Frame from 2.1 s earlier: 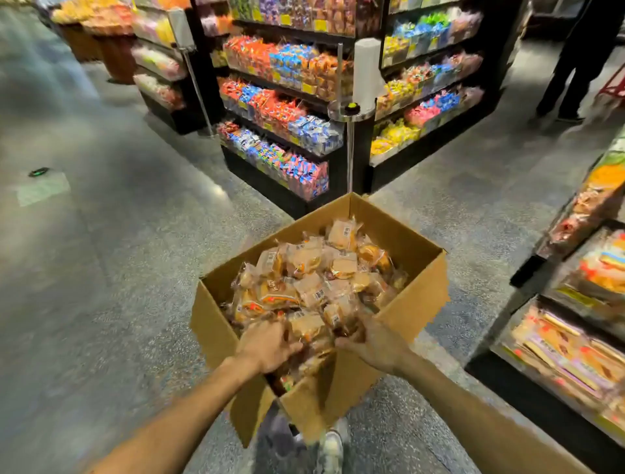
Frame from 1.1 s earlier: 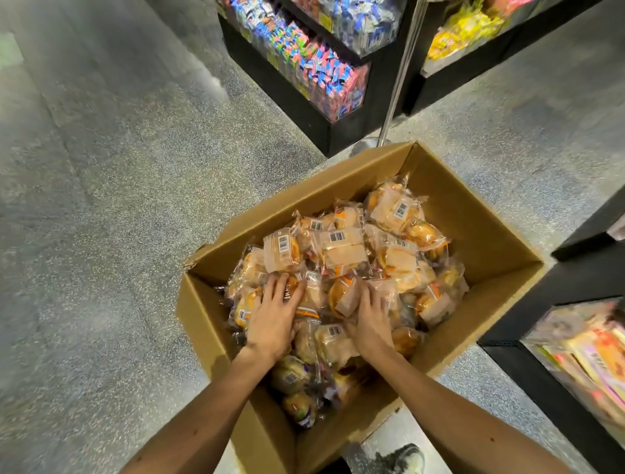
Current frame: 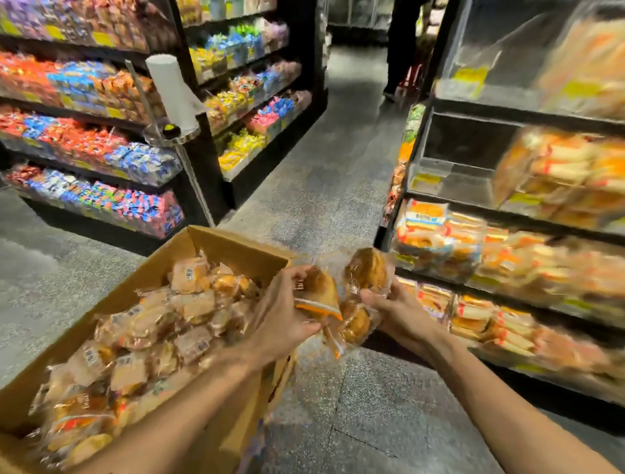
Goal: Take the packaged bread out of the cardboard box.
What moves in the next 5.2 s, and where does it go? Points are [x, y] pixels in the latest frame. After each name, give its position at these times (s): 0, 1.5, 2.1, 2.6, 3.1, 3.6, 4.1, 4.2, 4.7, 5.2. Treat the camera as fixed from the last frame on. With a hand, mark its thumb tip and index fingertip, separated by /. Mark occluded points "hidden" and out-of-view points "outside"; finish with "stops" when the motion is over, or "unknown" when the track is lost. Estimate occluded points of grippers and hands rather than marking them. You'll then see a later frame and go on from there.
wrapped round bun: [317, 293] outside outside outside outside outside stops
wrapped round bun: [352, 325] outside outside outside outside outside outside outside outside outside
wrapped round bun: [367, 272] outside outside outside outside outside outside outside outside outside
left hand: [335, 327]/[311, 270] outside outside outside outside outside outside outside outside outside
right hand: [354, 301]/[356, 284] outside outside outside outside outside outside outside outside outside

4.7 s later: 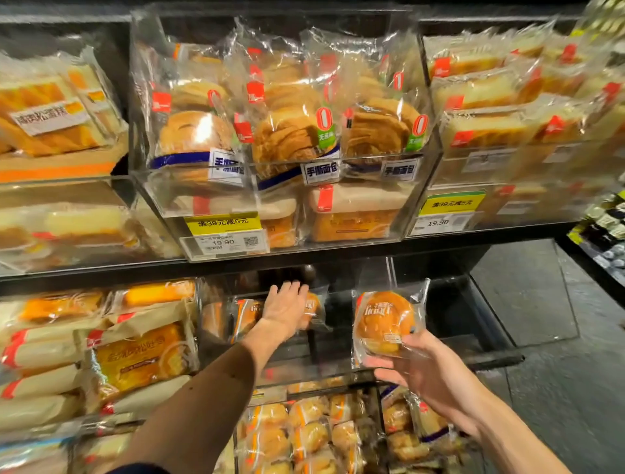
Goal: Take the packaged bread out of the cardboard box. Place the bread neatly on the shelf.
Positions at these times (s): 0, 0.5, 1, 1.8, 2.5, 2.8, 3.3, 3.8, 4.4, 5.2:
wrapped round bun: [387, 322] [365, 324] [321, 323] [335, 302] hidden hidden hidden hidden hidden hidden
left hand: [301, 321]/[302, 282] [321, 292]/[328, 320] [315, 321]/[305, 330] [323, 311]/[321, 290] [182, 351]/[175, 342] unknown
right hand: [398, 340]/[374, 325] [377, 333]/[356, 328] [331, 341]/[339, 300] [347, 312]/[342, 294] [218, 369]/[220, 339] outside unknown

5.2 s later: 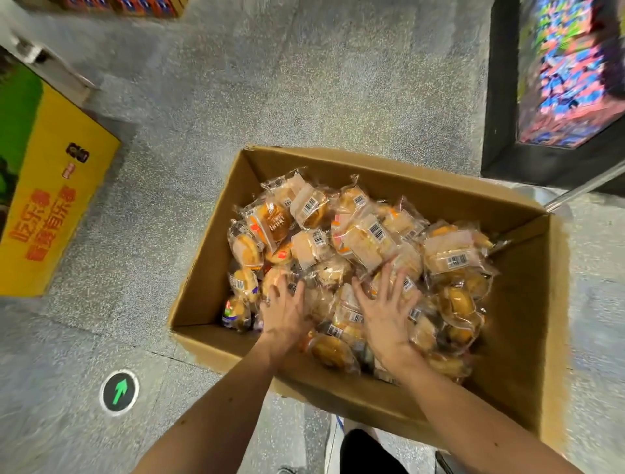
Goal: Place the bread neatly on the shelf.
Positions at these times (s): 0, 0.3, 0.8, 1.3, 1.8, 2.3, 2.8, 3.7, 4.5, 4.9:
wrapped round bun: [316, 303] [313, 301] [316, 290] [348, 311] outside hidden hidden hidden hidden hidden
wrapped round bun: hidden hidden [379, 276] [496, 359] hidden hidden hidden hidden hidden hidden
wrapped round bun: hidden hidden [383, 323] [424, 404] outside hidden hidden hidden hidden hidden
left hand: [314, 320]/[300, 279] [314, 328]/[305, 288] [322, 306]/[310, 275] [325, 311]/[354, 289] outside unknown
right hand: [399, 313]/[358, 273] [383, 315]/[358, 284] [389, 307]/[387, 296] [457, 411]/[453, 371] unknown

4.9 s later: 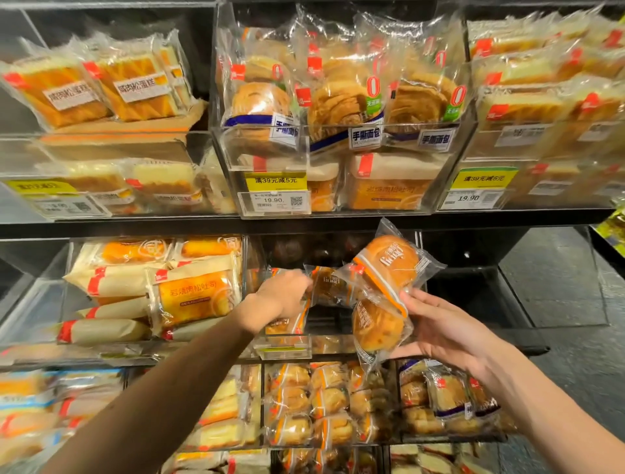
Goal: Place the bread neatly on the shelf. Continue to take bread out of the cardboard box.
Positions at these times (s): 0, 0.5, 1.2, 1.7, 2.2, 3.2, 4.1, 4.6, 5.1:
wrapped round bun: [389, 262] [361, 260] [331, 302] [330, 319] [327, 324] [327, 324] [327, 324] hidden hidden
wrapped round bun: [378, 325] [358, 329] [412, 302] [425, 304] [395, 299] [368, 313] [365, 330] hidden hidden
left hand: [300, 300]/[307, 290] [388, 259]/[345, 242] [338, 328]/[335, 281] [321, 332]/[338, 297] [353, 266]/[363, 271] [354, 301]/[351, 300] [314, 295]/[312, 299] outside unknown
right hand: [394, 305]/[375, 296] [377, 274]/[351, 283] [421, 301]/[415, 281] [437, 303]/[428, 283] [409, 297]/[414, 279] [368, 308]/[364, 292] [331, 296]/[336, 283] outside unknown

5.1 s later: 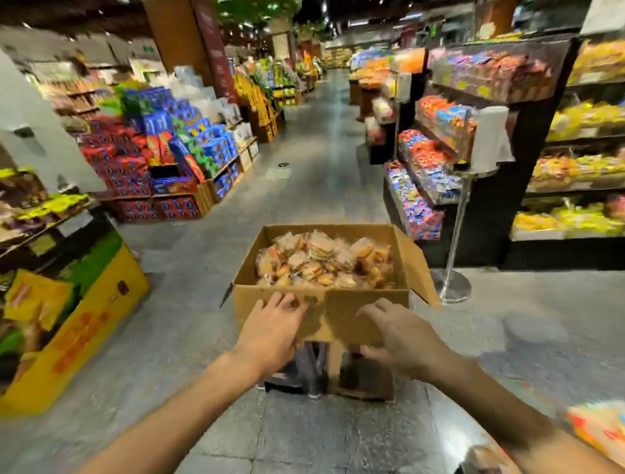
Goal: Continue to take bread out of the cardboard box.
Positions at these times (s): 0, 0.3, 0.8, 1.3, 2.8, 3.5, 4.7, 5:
wrapped round bun: hidden [296, 260] [296, 260] [295, 259] [293, 242] [348, 216] hidden hidden
wrapped round bun: hidden hidden [319, 233] [318, 233] [311, 219] [334, 199] hidden hidden
wrapped round bun: hidden hidden hidden [329, 233] [329, 223] [366, 217] hidden hidden
left hand: [305, 335]/[311, 298] [288, 296]/[290, 275] [307, 275]/[302, 276] [302, 261]/[293, 253] [286, 231]/[291, 237] [341, 212]/[349, 213] unknown
right hand: [356, 344]/[355, 308] [320, 291]/[326, 273] [324, 259]/[335, 255] [310, 239]/[332, 236] [328, 210]/[324, 222] [363, 198]/[373, 208] unknown

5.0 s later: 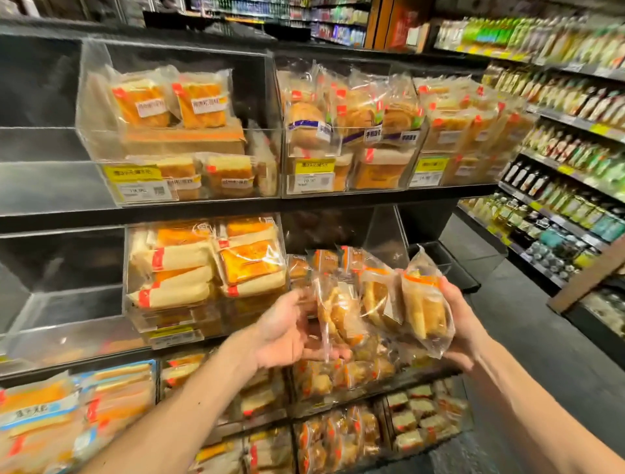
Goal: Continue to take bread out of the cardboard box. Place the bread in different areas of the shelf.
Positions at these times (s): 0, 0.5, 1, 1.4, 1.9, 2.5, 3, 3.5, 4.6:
wrapped round bun: [341, 313] [340, 244] [312, 255] [303, 256] [312, 235] stops
wrapped round bun: [379, 298] [375, 245] [369, 244] [359, 244] [362, 233] [366, 236] [340, 243] [337, 253] [340, 235]
wrapped round bun: [426, 308] [410, 247] [391, 240] [381, 241] [387, 227] [390, 231] [396, 240] [389, 244] [362, 250]
left hand: [317, 294]/[344, 319] [350, 254]/[335, 239] [300, 264]/[315, 238] [295, 264]/[303, 234] [349, 251]/[340, 227] [375, 256]/[356, 223] [351, 255]/[337, 231] [327, 262]/[333, 238] [360, 246]/[342, 248]
right hand: [436, 282]/[388, 281] [408, 222]/[384, 238] [389, 222]/[371, 232] [376, 221]/[360, 236] [388, 208]/[357, 232] [382, 221]/[353, 255] [394, 221]/[379, 241] [391, 250]/[383, 239] [368, 272]/[364, 245]

